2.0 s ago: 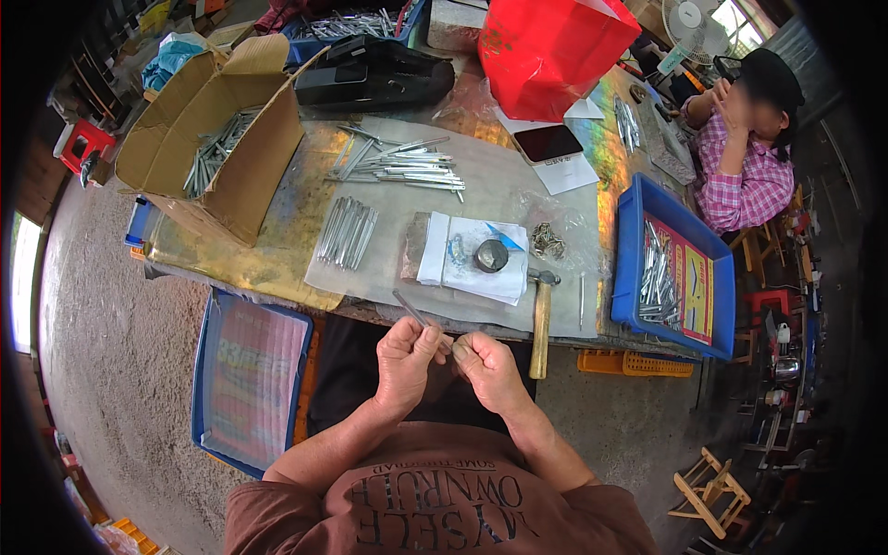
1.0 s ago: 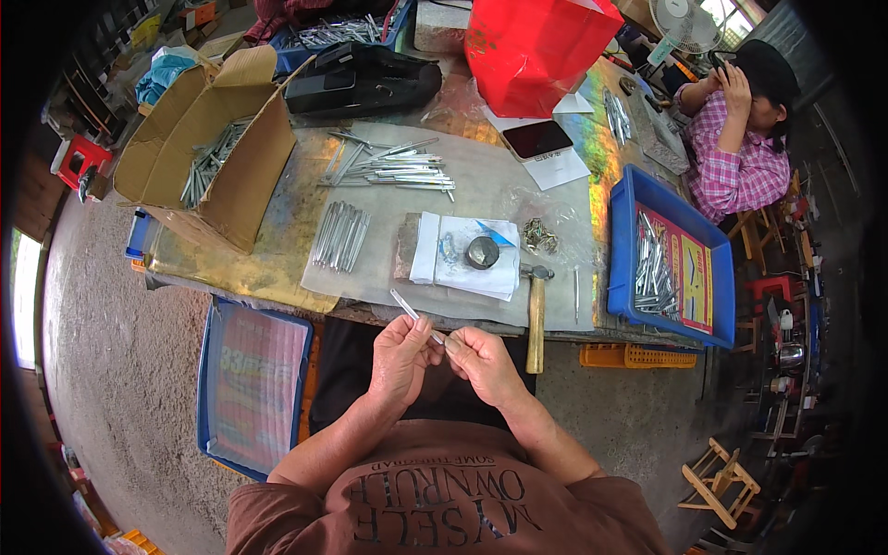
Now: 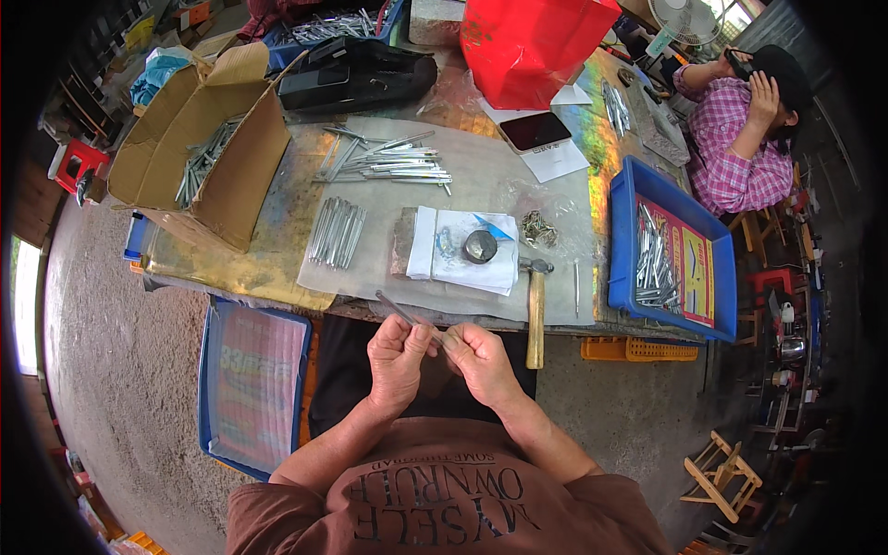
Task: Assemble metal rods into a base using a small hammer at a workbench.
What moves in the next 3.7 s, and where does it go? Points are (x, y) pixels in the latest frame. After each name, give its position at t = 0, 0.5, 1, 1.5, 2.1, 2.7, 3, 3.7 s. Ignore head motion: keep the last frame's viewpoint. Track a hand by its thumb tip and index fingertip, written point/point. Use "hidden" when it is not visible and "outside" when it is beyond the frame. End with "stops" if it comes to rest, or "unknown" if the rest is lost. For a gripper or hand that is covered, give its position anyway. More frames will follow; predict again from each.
small wooden-handled hammer: (536, 309) (536, 309) (536, 309) (536, 307) (535, 308) (559, 297) (573, 271) (564, 240)
flat silver metal rod: (408, 316) (407, 313) (410, 303) (434, 241) (458, 229) (479, 238) (485, 236) (492, 236)
left hand: (424, 326)/(426, 326) (420, 319)/(424, 323) (421, 305)/(428, 307) (449, 251)/(452, 250) (466, 238)/(469, 237) (477, 246)/(478, 240) (480, 247)/(481, 241) (487, 249)/(488, 241)
right hand: (445, 338)/(447, 355) (447, 335)/(448, 348) (458, 326)/(453, 339) (535, 313)/(544, 305) (524, 325)/(551, 295) (551, 315)/(554, 298) (567, 315)/(574, 270) (578, 292)/(587, 230)

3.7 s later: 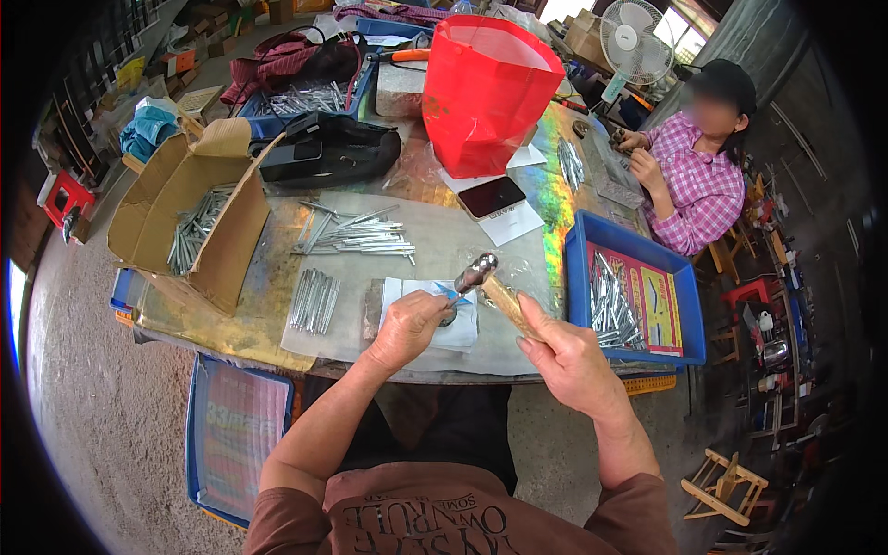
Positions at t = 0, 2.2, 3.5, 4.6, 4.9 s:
small wooden-handled hammer: (506, 302) (502, 366) stops
flat silver metal rod: hidden hidden (392, 318) (415, 368) (412, 367)
left hand: (447, 313)/(447, 305) (315, 307)/(304, 308) (366, 331)/(366, 331) (429, 375)/(433, 370) (427, 375)/(429, 374)
right hand: (525, 345)/(527, 291) (537, 360)/(529, 355) (506, 373)/(503, 360) (488, 356)/(481, 359) (505, 303)/(504, 301)

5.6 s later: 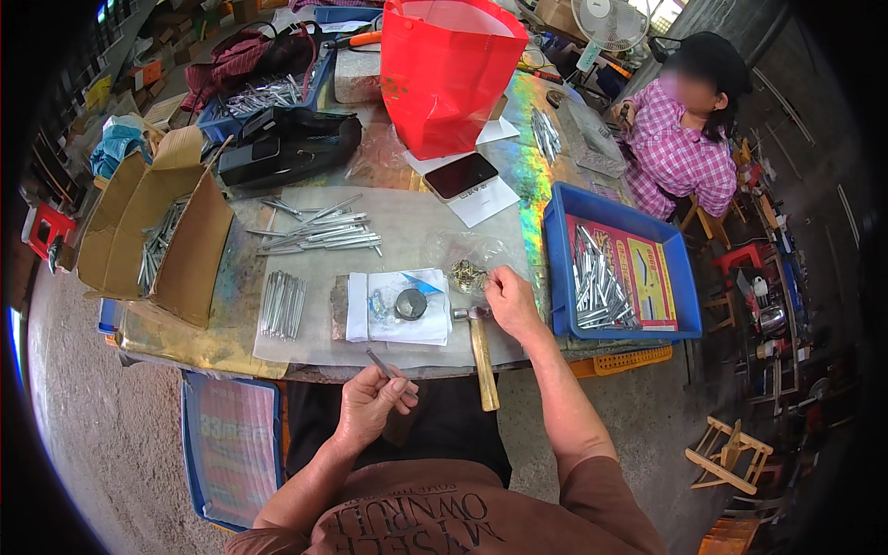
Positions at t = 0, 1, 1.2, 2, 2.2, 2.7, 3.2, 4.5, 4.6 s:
flat silver metal rod: (388, 373) (392, 373) (398, 374) (408, 378) (411, 382) (410, 386) (389, 375) (399, 374) (398, 374)
left hand: (400, 380)/(405, 379) (404, 381)/(407, 381) (409, 384)/(415, 382) (416, 395)/(415, 403) (419, 399)/(415, 410) (416, 404)/(412, 413) (398, 381)/(402, 379) (399, 370)/(401, 370) (398, 368)/(400, 371)
right hand: (490, 282)/(494, 284) (495, 290)/(491, 286) (488, 301)/(484, 305) (425, 391)/(426, 385) (429, 395)/(434, 390) (427, 402)/(431, 400) (429, 395)/(429, 401) (433, 384)/(429, 392) (433, 382)/(428, 393)

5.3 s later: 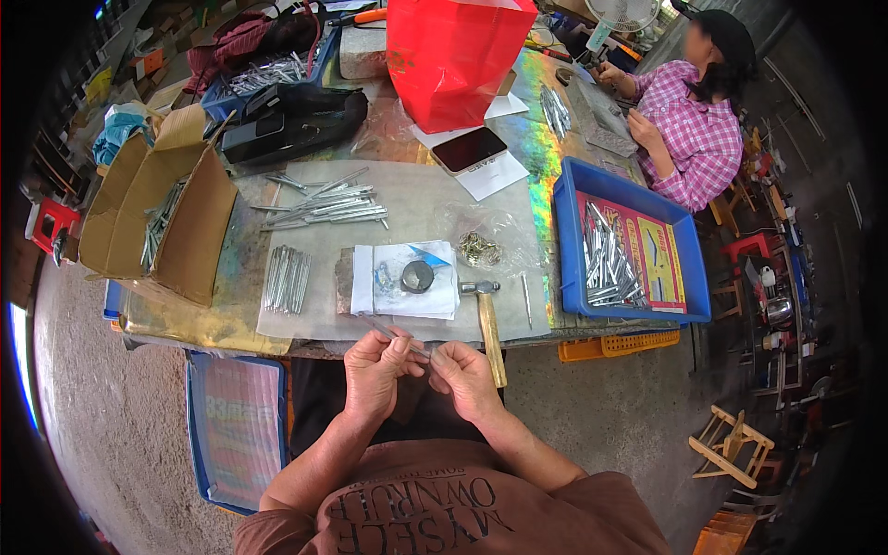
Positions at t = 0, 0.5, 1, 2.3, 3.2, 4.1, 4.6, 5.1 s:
small wooden-handled hammer: (488, 329) (488, 329) (490, 326) (489, 327) (511, 318) (466, 260) (520, 301) (497, 332)
flat silver metal rod: (397, 340) (374, 286) (390, 263) (399, 260) (417, 264) (426, 262) (426, 262) (416, 259)
left hand: (402, 339)/(407, 337) (387, 292)/(391, 289) (400, 269)/(402, 267) (406, 265)/(408, 266) (418, 275)/(418, 270) (426, 276)/(425, 272) (425, 276)/(423, 270) (418, 266)/(420, 262)
right hand: (439, 352)/(435, 366) (497, 330)/(505, 319) (482, 342)/(504, 312) (484, 342)/(504, 314) (508, 331)/(507, 326) (504, 301)/(496, 246) (529, 330)/(532, 288) (499, 340)/(504, 312)

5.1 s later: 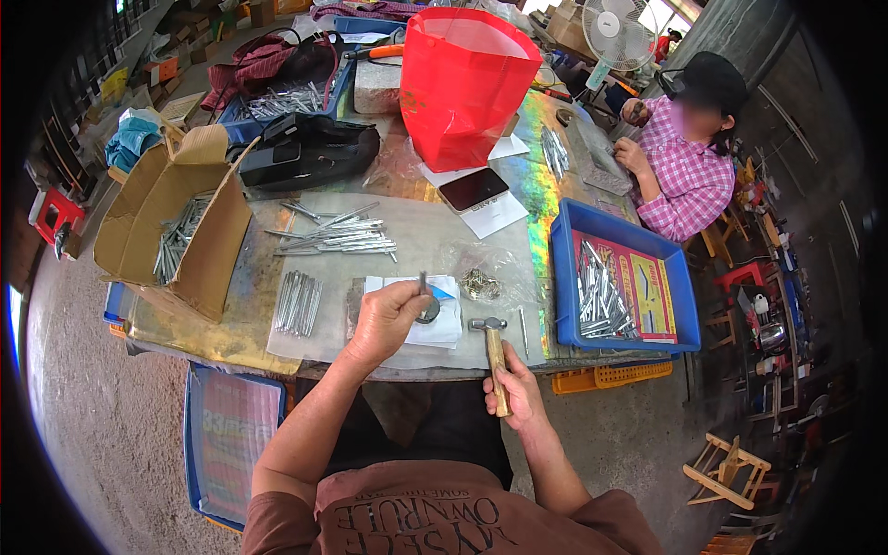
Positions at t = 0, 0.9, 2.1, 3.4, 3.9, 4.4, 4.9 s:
flat silver metal rod: (423, 291) (296, 290) hidden hidden hidden hidden hidden
flat silver metal rod: hidden hidden hidden (426, 373) (405, 368) (410, 378) (410, 378)
left hand: (425, 298)/(426, 295) (302, 295)/(298, 295) (288, 237)/(290, 233) (432, 389)/(439, 376) (416, 380)/(418, 378) (420, 388)/(424, 385) (420, 389)/(423, 387)
right hand: (497, 369)/(502, 344) (542, 355)/(538, 343) (525, 358)/(518, 347) (443, 393)/(432, 404) (501, 303)/(500, 298) stops

